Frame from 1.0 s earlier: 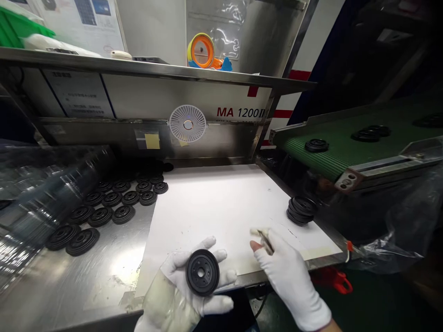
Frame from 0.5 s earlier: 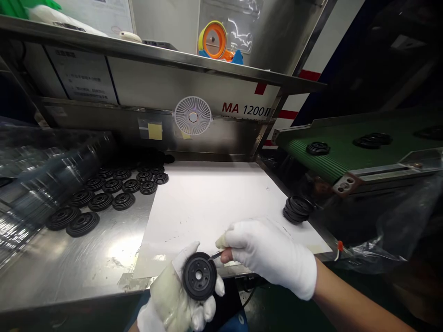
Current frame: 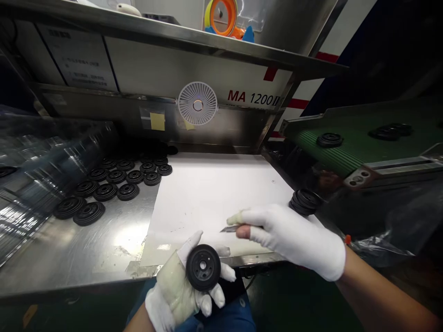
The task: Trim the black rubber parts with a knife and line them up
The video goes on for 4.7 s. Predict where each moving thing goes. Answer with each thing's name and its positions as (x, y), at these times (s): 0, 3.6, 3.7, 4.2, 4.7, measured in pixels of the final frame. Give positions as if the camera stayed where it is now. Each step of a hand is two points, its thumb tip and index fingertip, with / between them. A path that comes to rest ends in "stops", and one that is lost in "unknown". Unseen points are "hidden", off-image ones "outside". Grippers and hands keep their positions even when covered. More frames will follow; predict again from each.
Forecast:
utility knife: (234, 228) (257, 183) (237, 207) (254, 207) (228, 213)
black rubber disc: (204, 267) (167, 234) (164, 239) (141, 228) (112, 212)
black rubber disc: (330, 139) (259, 193) (254, 199) (236, 223) (230, 231)
left hand: (202, 235)/(230, 254) (156, 218)/(174, 210) (154, 221)/(172, 213) (153, 229)/(158, 214) (153, 206)/(152, 195)
right hand: (237, 230)/(228, 229) (255, 187)/(245, 186) (240, 207)/(231, 200) (247, 208)/(245, 209) (226, 219)/(225, 223)

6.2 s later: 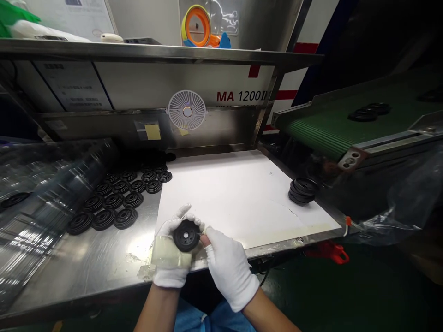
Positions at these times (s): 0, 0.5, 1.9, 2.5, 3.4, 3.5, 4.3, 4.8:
utility knife: (202, 234) (203, 237) (196, 244) (197, 245) (199, 244) (200, 242) (195, 248) (192, 252)
left hand: (183, 218)/(186, 205) (184, 217)/(188, 207) (184, 218)/(187, 207) (182, 221)/(189, 207) (182, 220)/(189, 209) (183, 222)/(190, 210) (181, 221)/(183, 209) (179, 219)/(180, 212)
right hand: (206, 237)/(206, 243) (206, 240)/(206, 247) (202, 246)/(201, 255) (203, 247)/(202, 255) (204, 248)/(202, 255) (206, 245)/(205, 254) (201, 251)/(201, 262) (200, 254)/(200, 266)

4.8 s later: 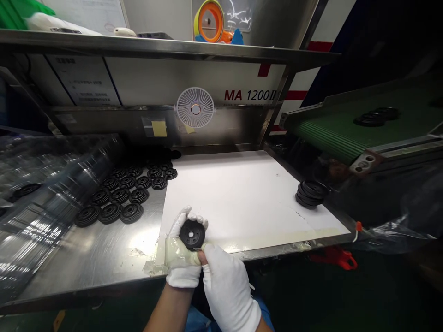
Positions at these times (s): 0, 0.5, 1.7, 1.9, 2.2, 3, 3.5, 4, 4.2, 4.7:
utility knife: (199, 250) (212, 236) (239, 246) (239, 239) (273, 191) (230, 243) (244, 225) (241, 253) (260, 233) (264, 245)
black rubber disc: (192, 235) (194, 230) (224, 256) (223, 255) (223, 252) (210, 258) (207, 249) (206, 247) stops
left hand: (186, 216)/(187, 210) (184, 211)/(188, 206) (213, 227)/(223, 220) (214, 227)/(224, 221) (214, 236)/(221, 219) (206, 231)/(218, 241) (200, 228)/(214, 227) (196, 224)/(210, 224) (196, 222)/(209, 221) (196, 224)/(205, 221)
right hand: (206, 253)/(206, 264) (217, 238)/(217, 248) (239, 243)/(239, 249) (241, 238)/(241, 246) (266, 203)/(273, 183) (237, 242)/(237, 249) (251, 228)/(235, 218) (247, 254)/(242, 256) (257, 242)/(260, 251) unknown

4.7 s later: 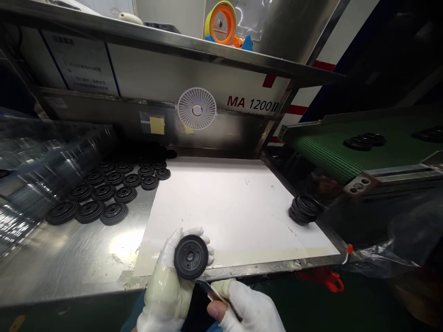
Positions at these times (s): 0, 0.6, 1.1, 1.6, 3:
utility knife: (255, 264) (260, 280) (255, 278) (251, 282) (244, 275)
black rubber disc: (191, 257) (193, 263) (193, 266) (187, 272) (188, 280)
left hand: (183, 233)/(194, 230) (184, 240)/(197, 233) (185, 248)/(203, 239) (182, 247)/(208, 262) (184, 251)/(206, 283)

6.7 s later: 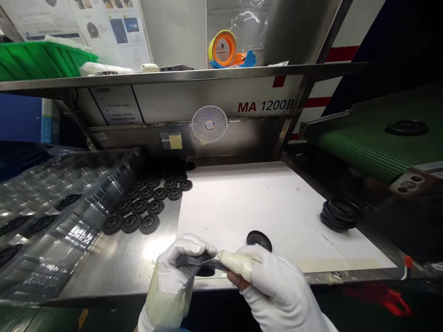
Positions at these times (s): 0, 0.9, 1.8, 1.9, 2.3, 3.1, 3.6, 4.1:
utility knife: (216, 262) (217, 266) (270, 211) (274, 225) (257, 218) (223, 250) (209, 259) (213, 259)
black rubber disc: (197, 262) (197, 267) hidden hidden hidden (172, 208) stops
black rubber disc: (259, 243) (259, 243) (259, 243) (262, 248) (257, 236) (203, 253) (200, 248) (201, 254)
left hand: (201, 257)/(201, 254) (205, 263)/(204, 263) (183, 230)/(197, 221) (184, 233)/(196, 224) (187, 216)/(192, 205) (204, 232)/(204, 222) (197, 228)/(196, 220) (199, 230)/(199, 223)
right hand: (234, 275)/(217, 255) (239, 277)/(219, 266) (269, 223)/(264, 219) (266, 233)/(270, 230) (257, 226)/(254, 227) (229, 255)/(228, 261) (214, 263)/(216, 273) (219, 263)/(219, 269)

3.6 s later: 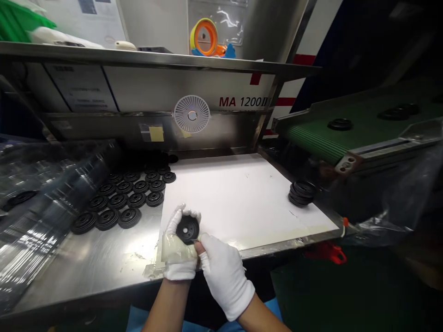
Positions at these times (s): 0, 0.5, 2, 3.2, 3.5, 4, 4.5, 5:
utility knife: (195, 241) (199, 241) (196, 247) (200, 245) (198, 244) (195, 250) (197, 249) (199, 247)
black rubber disc: (187, 230) (188, 234) (188, 238) stops
left hand: (183, 213)/(182, 206) (185, 215)/(184, 208) (181, 222)/(182, 210) (181, 222)/(183, 213) (179, 221)/(178, 215) (180, 224)/(178, 215) (182, 222)/(183, 215) (183, 221)/(186, 215)

